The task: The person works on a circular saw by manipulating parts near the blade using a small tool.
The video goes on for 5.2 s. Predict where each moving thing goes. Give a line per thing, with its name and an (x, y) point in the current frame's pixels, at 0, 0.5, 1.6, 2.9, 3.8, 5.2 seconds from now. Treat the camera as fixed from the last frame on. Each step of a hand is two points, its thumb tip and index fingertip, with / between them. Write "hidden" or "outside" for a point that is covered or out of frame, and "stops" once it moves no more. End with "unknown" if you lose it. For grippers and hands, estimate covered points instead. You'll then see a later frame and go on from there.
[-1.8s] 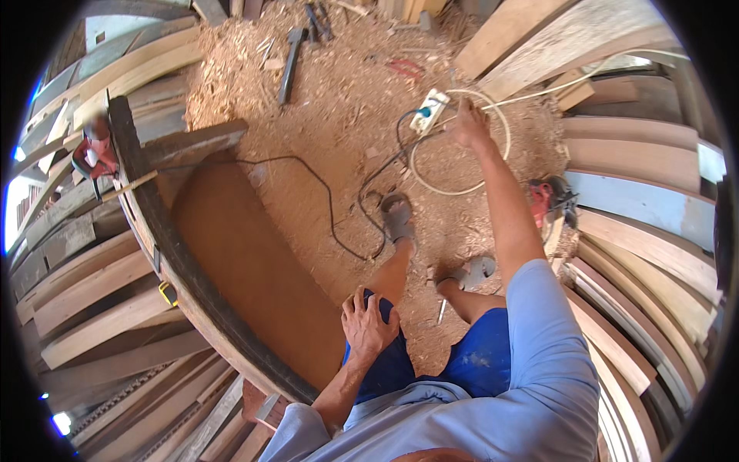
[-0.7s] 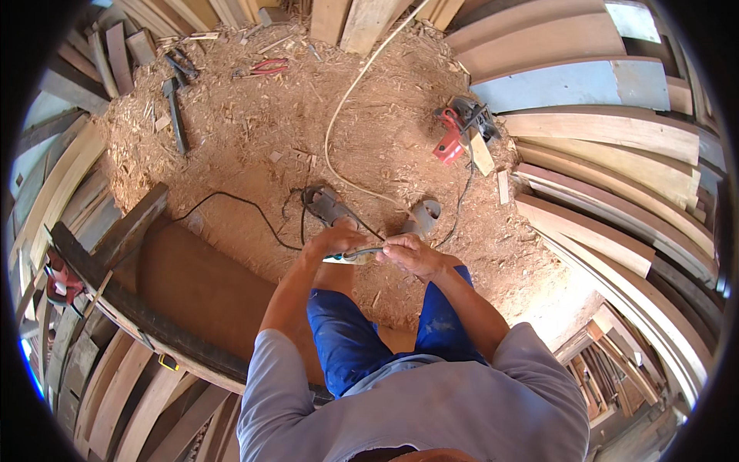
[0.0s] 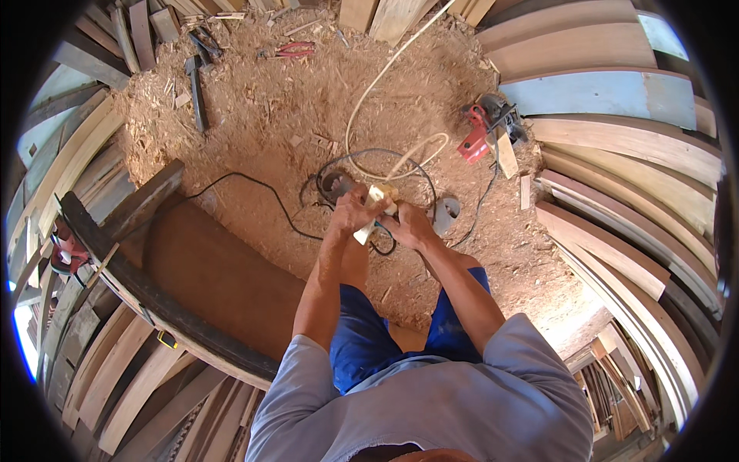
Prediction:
cream power strip: (372, 213) (356, 197) (278, 153) stops
white plug on black cord: (390, 208) (397, 206) (521, 215) (398, 235) (480, 247) (476, 186)
left hand: (391, 201)/(371, 198) (368, 174)/(354, 186) (339, 311)/(338, 312) (393, 276)/(393, 230) (353, 300)/(346, 263) (320, 229)/(308, 210)
right hand: (380, 218)/(386, 211) (396, 213)/(406, 209) (542, 229)/(530, 235) (412, 381)/(437, 328) (487, 270)/(497, 262) (444, 230)/(456, 227)

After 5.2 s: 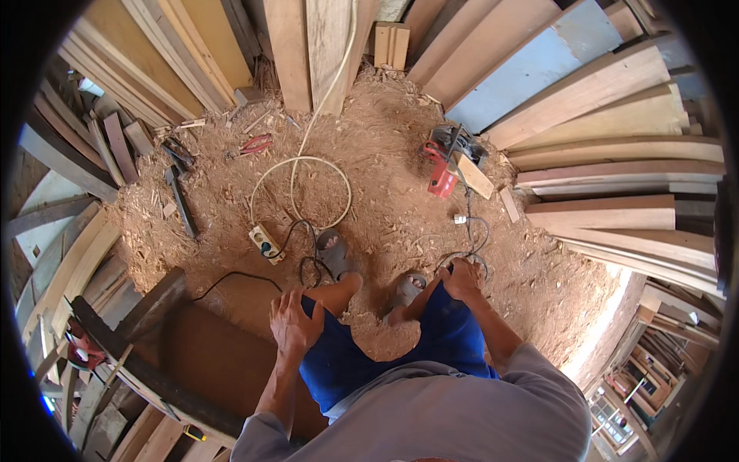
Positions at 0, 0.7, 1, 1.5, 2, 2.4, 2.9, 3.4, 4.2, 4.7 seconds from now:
red and silver circular saw: (456, 159) (456, 159) (456, 159) (456, 159) (455, 151) (471, 174) (497, 173) (378, 239) (387, 235) (397, 254)
left hand: (317, 304)/(301, 288) (296, 288)/(271, 283) (275, 298)/(249, 292) (217, 315)/(200, 304) (326, 244)/(305, 223) (344, 227)/(326, 201) (383, 195)/(357, 168) (267, 203)/(304, 170) (336, 202)/(333, 184) (334, 218)/(329, 197)
right hand: (441, 271)/(453, 265) (392, 130)/(395, 121) (387, 184)/(394, 180) (410, 155)/(411, 141) (424, 146)/(418, 144) (452, 168)/(450, 165) (504, 171)/(502, 163) (390, 266)/(385, 255) (396, 279)/(385, 266) (433, 280)/(416, 289)

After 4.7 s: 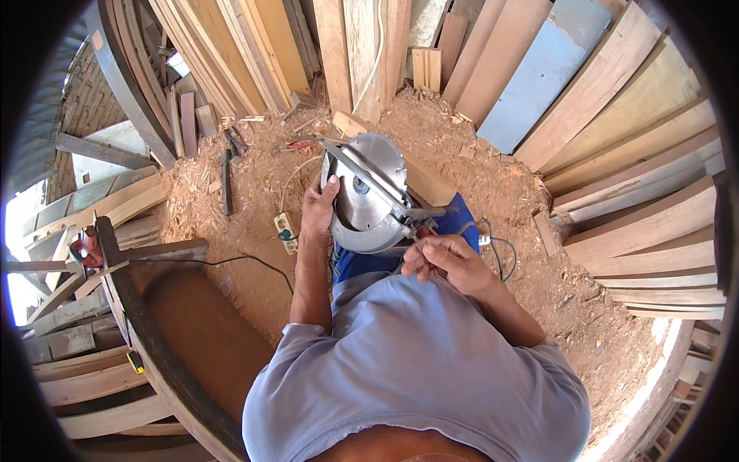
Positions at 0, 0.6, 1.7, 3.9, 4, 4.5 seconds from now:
red and silver circular saw: (379, 194) (355, 196) (357, 169) (361, 164) (350, 164) (346, 159)
left hand: (336, 176)/(340, 166) (329, 184)/(311, 165) (374, 213)/(380, 180) (369, 210)/(376, 196) (362, 207)/(364, 192) (374, 198)/(375, 178)
right hand: (424, 245)/(406, 261) (401, 221)/(388, 248) (405, 195)/(390, 223) (380, 208)/(370, 230) (369, 204)/(368, 227) (389, 187)/(388, 206)

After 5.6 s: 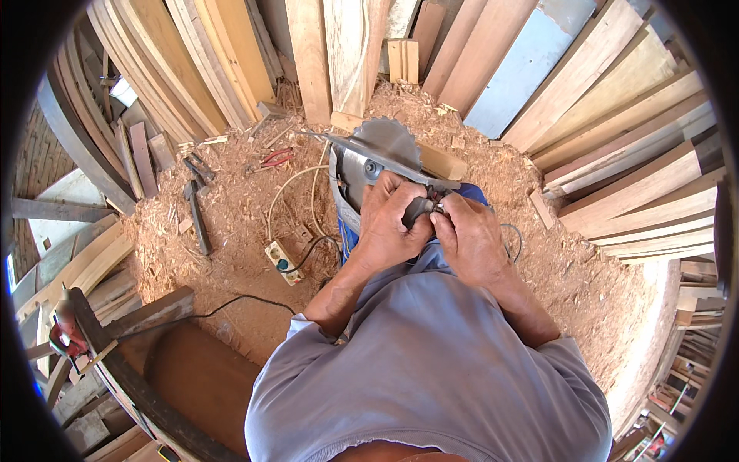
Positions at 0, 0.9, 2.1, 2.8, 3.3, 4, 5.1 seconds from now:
left hand: (424, 214)/(426, 196) (415, 216)/(421, 195) (413, 219)/(417, 200) (417, 228)/(411, 202) (424, 225)/(417, 198) (419, 230)/(415, 205) (412, 243)/(409, 221)
right hand: (435, 218)/(448, 217) (432, 208)/(435, 231) (425, 219)/(430, 224) (418, 209)/(429, 187) (419, 194)/(430, 181) (418, 184)/(430, 167) (483, 44)/(488, 74)

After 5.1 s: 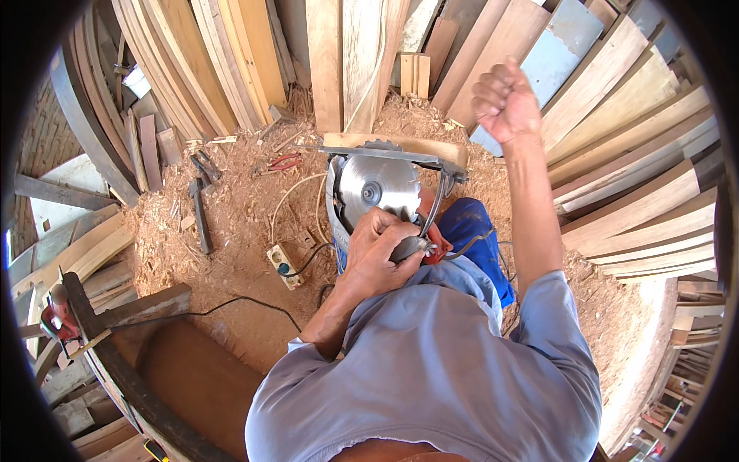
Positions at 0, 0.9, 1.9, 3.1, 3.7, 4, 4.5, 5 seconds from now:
red and silver circular saw: (386, 196) (378, 203) (408, 205) (415, 221) (398, 197) (398, 197) (393, 201) (393, 207)
left hand: (419, 252)/(418, 229) (410, 271)/(408, 255) (429, 275)/(435, 259) (429, 292)/(439, 281) (417, 257)/(421, 236) (409, 250)/(418, 230) (412, 263)/(416, 245) (412, 275)/(414, 257)
right hand: (499, 63)/(501, 92) (516, 112)/(519, 152) (460, 165)/(448, 174) (524, 195)/(525, 223) (489, 224)/(489, 237) (469, 226)/(475, 229) (497, 146)/(500, 173) (465, 210)/(463, 192)

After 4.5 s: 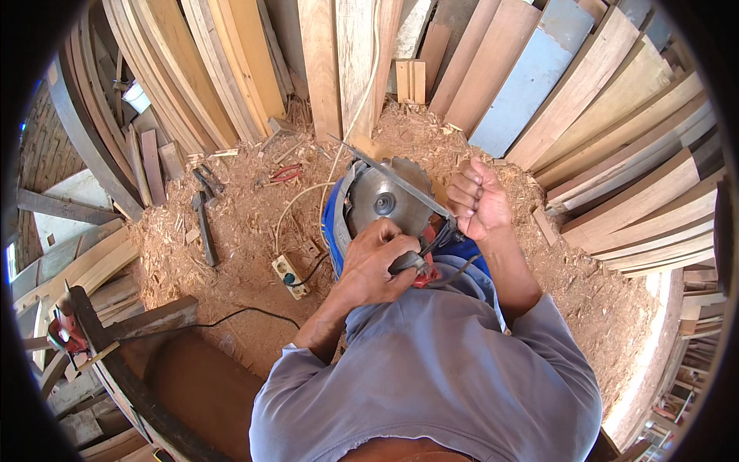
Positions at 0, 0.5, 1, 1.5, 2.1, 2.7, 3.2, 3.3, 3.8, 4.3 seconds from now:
red and silver circular saw: (390, 209) (391, 214) (378, 206) (376, 213) (384, 210) (382, 203) (364, 204) stops
left hand: (412, 268)/(415, 251) (413, 280)/(415, 263) (413, 260)/(412, 237) (408, 263)/(409, 244) (406, 267)/(413, 248) (380, 251)/(375, 234) (372, 254)/(369, 236) (374, 253)/(372, 235) (381, 251)/(378, 236) (391, 241)/(388, 227)
right hand: (490, 147)/(494, 173) (463, 213)/(460, 196) (444, 184)/(435, 162) (434, 250)/(442, 249) (426, 254)/(428, 279) (388, 262)/(395, 249) (384, 263)/(391, 249) (385, 261)/(397, 251) (394, 253)/(403, 247) (400, 246)/(414, 239)

